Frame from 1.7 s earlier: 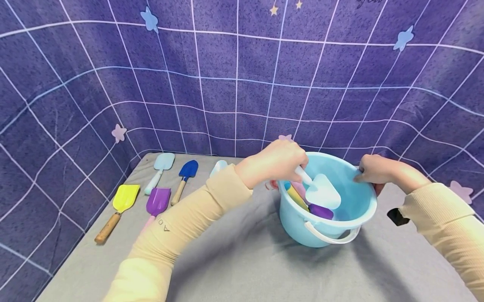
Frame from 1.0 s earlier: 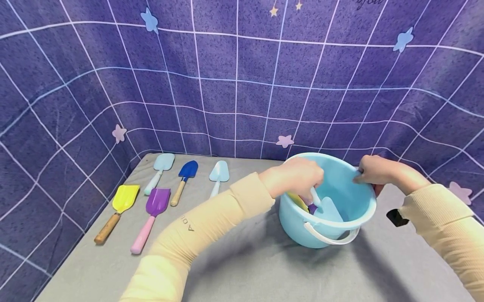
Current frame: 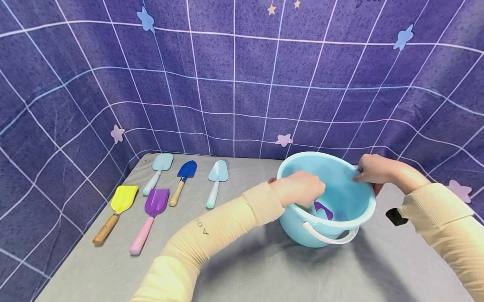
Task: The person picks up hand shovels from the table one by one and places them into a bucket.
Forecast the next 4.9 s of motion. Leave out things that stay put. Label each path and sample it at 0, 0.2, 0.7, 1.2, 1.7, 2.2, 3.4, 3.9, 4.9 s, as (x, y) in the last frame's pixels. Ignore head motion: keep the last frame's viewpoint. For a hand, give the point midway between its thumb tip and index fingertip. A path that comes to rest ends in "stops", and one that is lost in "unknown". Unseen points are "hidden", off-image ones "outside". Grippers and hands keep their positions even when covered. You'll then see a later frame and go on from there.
left hand: (304, 200) (303, 202) (302, 204) (299, 202) (296, 180) (267, 154) (213, 176) (209, 187) (207, 188)

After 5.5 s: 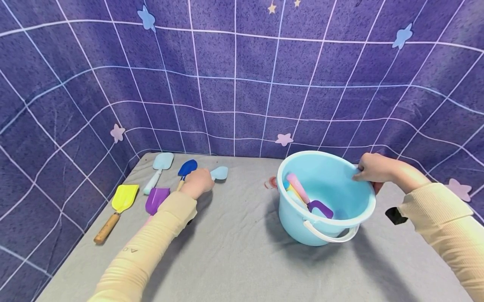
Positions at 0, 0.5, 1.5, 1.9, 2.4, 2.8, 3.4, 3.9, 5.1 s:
light blue pointed shovel: (213, 176) (215, 163) (246, 140) (266, 140) (293, 151) (308, 165) (318, 189) (318, 201) (315, 207)
left hand: (204, 181) (206, 169) (228, 142) (247, 140) (270, 146) (288, 156) (305, 178) (305, 192) (303, 199)

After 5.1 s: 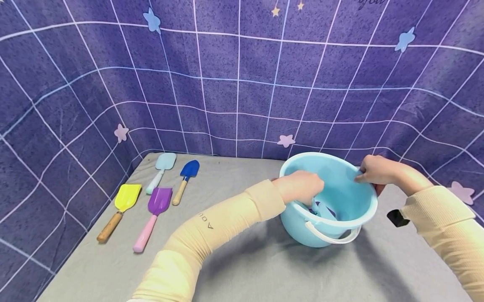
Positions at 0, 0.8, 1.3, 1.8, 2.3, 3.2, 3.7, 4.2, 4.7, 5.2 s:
left hand: (305, 200) (304, 193) (295, 182) (276, 177) (247, 179) (184, 197) (155, 211) (146, 224) (143, 228) (141, 226)

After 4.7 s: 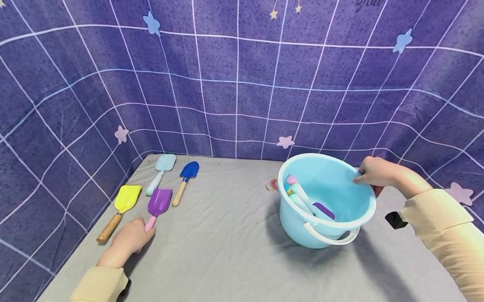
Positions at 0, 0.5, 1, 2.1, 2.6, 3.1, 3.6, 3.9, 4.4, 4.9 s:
purple shovel with pink handle: (154, 216) (155, 214) (153, 213) (169, 173) (186, 158) (210, 147) (239, 142) (251, 143) (273, 151) (296, 164)
left hand: (143, 229) (140, 227) (138, 221) (155, 182) (171, 165) (193, 155) (221, 147) (233, 148) (252, 152) (278, 161)

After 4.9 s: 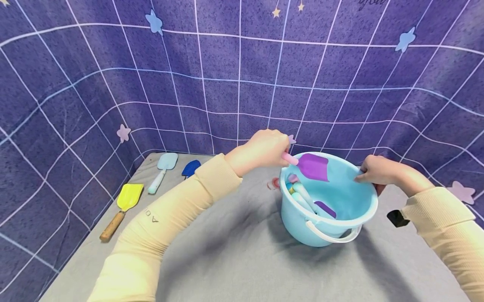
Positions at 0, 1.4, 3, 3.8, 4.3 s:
purple shovel with pink handle: (299, 163) (323, 204) (318, 207) stops
left hand: (281, 160) (314, 197) (311, 202) (306, 188) (290, 175)

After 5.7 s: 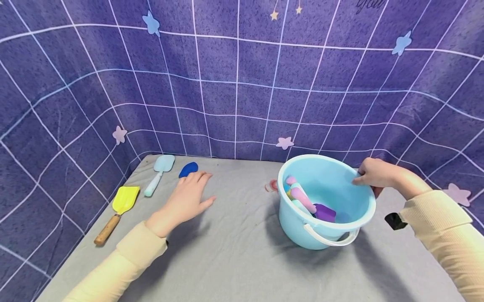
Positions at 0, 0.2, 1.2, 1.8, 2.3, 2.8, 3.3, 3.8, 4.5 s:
yellow shovel with wooden handle: (119, 214) (119, 214) (119, 214) (124, 211) (125, 212) (126, 211) (131, 204) (142, 185) (165, 158)
left hand: (208, 186) (195, 186) (134, 200) (112, 217) (107, 220) (111, 214) (110, 210) (120, 192) (143, 165)

